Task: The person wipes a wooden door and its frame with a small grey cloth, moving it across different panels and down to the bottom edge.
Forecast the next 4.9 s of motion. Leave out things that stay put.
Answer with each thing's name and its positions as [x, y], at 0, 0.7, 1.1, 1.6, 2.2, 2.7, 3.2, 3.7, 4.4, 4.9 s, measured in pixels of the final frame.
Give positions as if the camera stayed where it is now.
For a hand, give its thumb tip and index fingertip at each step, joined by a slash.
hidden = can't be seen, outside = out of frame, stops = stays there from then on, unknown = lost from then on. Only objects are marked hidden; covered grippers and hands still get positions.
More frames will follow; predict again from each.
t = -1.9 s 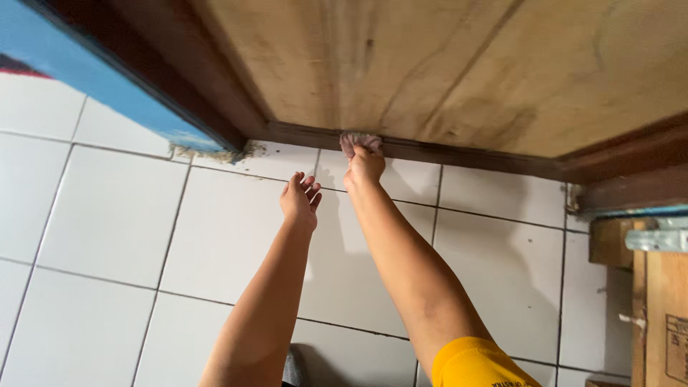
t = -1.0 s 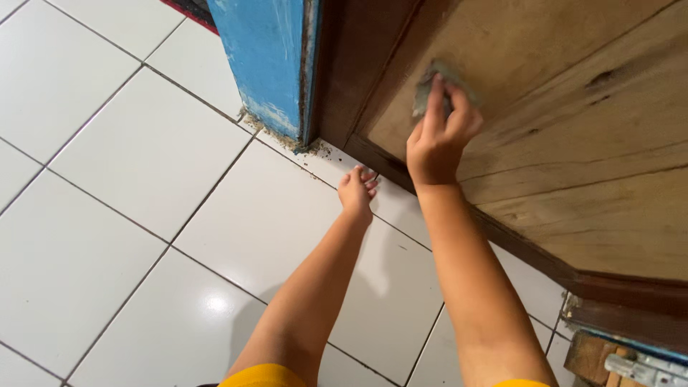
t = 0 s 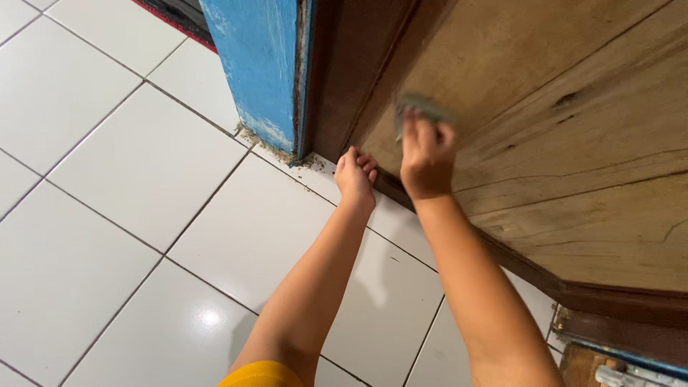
small grey cloth: [423, 111] [485, 56] [458, 122] outside outside [455, 23] [395, 125] [377, 154] [462, 141] outside
left hand: [353, 147]/[359, 150] [363, 83]/[368, 82] [350, 81]/[353, 77] [359, 88]/[365, 87] [356, 95]/[361, 95] [341, 104]/[350, 106] [323, 114]/[333, 114] [326, 118]/[334, 119] [391, 120]/[395, 120] [436, 120]/[437, 121]
right hand: [410, 131]/[411, 109] [474, 69]/[478, 38] [449, 136]/[444, 123] outside [471, 26]/[473, 29] [421, 72]/[424, 66] [378, 149]/[380, 146] [365, 168]/[363, 158] [456, 152]/[449, 139] outside

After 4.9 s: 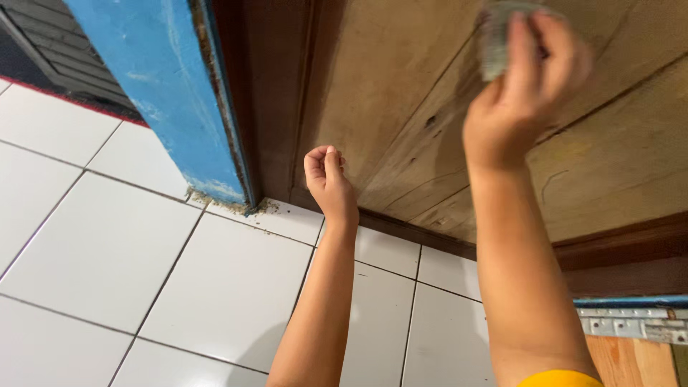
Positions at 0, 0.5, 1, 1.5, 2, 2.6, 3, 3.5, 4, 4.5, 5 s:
small grey cloth: [503, 34] [417, 163] [447, 195] [550, 107] [422, 185] [506, 134] [409, 198] [405, 196] [377, 205] [411, 217] [421, 211]
left hand: [331, 152]/[333, 152] [360, 160]/[360, 155] [439, 192]/[434, 180] [379, 156]/[380, 155] [370, 164]/[370, 164] [385, 172]/[384, 172] [371, 176]/[371, 177] [345, 165]/[345, 168] [343, 165]/[344, 169] [356, 168]/[358, 171] [387, 188]/[388, 191]
right hand: [518, 71]/[521, 25] [431, 175]/[430, 158] [463, 195]/[452, 175] [555, 122]/[570, 102] [426, 197]/[417, 181] [509, 153]/[509, 132] [410, 213]/[403, 199] [407, 211]/[402, 199] [380, 215]/[375, 202] [409, 220]/[413, 212] [420, 223]/[423, 209]

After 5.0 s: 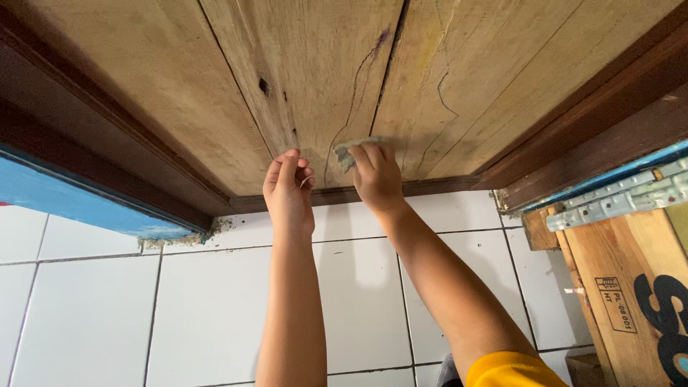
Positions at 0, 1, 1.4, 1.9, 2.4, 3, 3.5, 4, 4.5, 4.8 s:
small grey cloth: [353, 152] [416, 127] [386, 178] [385, 192] [384, 187] [516, 146] [445, 154] [481, 165] [491, 155] [422, 198]
left hand: [291, 154]/[296, 156] [334, 163]/[339, 164] [345, 168]/[347, 169] [353, 187]/[351, 177] [368, 180]/[367, 176] [365, 169]/[366, 166] [359, 167]/[372, 171] [364, 169]/[378, 171] [369, 168]/[383, 172] [374, 169]/[388, 174]
right hand: [360, 164]/[352, 150] [419, 138]/[407, 120] [391, 184]/[381, 172] [387, 197]/[386, 181] [393, 205]/[421, 171] [504, 156]/[534, 146] [429, 157]/[434, 144] [480, 172]/[486, 156] [477, 166]/[484, 145] [424, 205]/[426, 190]

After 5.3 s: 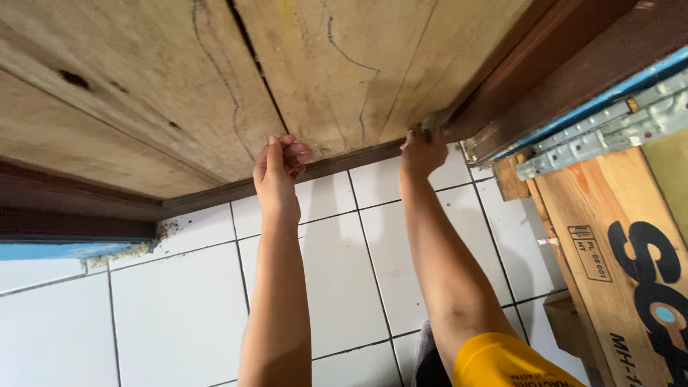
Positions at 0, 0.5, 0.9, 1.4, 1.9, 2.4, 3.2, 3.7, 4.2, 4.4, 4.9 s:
small grey cloth: [427, 129] [347, 158] [324, 186] [235, 186] outside hidden hidden hidden hidden hidden hidden
left hand: [273, 139]/[292, 141] [266, 142]/[283, 143] [246, 144]/[259, 143] [194, 163]/[179, 155] outside unknown
right hand: [413, 128]/[426, 114] [344, 155]/[340, 149] [335, 183]/[324, 179] [226, 169]/[212, 174] outside unknown

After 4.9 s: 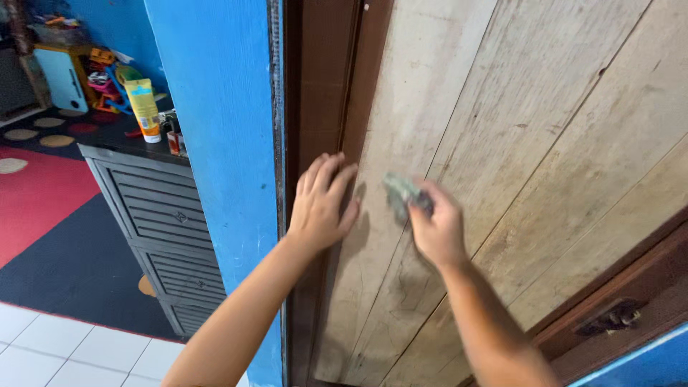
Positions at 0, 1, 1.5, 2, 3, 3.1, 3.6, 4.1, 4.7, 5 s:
small grey cloth: [404, 198] [393, 157] [422, 94] [419, 101] [419, 59] [431, 38] [364, 175] [426, 25] [383, 123] [410, 33]
left hand: [356, 199]/[352, 169] [334, 171]/[322, 136] [334, 174]/[324, 139] [334, 178]/[323, 143] [335, 186]/[326, 152] stops
right hand: [407, 199]/[406, 184] [395, 156]/[392, 148] [413, 101]/[403, 84] [439, 103]/[419, 97] [415, 73]/[400, 64] [420, 45]/[405, 31] [354, 194]/[346, 181] [413, 41]/[397, 22] [383, 133]/[366, 125] [394, 44]/[380, 27]

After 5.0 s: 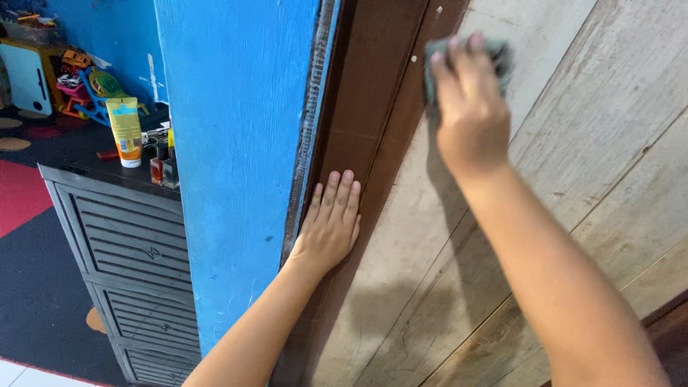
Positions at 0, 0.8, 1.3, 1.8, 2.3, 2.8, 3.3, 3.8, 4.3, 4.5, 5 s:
small grey cloth: [467, 67] outside [372, 91] [350, 184] [392, 206] [426, 186] [512, 92] [472, 175] [635, 26] [564, 128] [553, 202]
left hand: [357, 217]/[353, 181] [356, 214]/[351, 178] [360, 225]/[347, 189] [351, 238]/[340, 202] [389, 246]/[380, 196] [431, 198]/[428, 170] [506, 108]/[542, 79] [466, 182]/[485, 172] [617, 44]/[671, 14] [554, 148]/[591, 125] [538, 194]/[560, 183]
right hand: [448, 77]/[434, 58] outside [357, 118]/[347, 89] [360, 208]/[342, 178] [399, 216]/[400, 199] [441, 235]/[442, 196] [572, 238]/[568, 232] [621, 224]/[618, 209] [590, 217]/[612, 186] [588, 217]/[606, 186] [585, 214]/[603, 183]

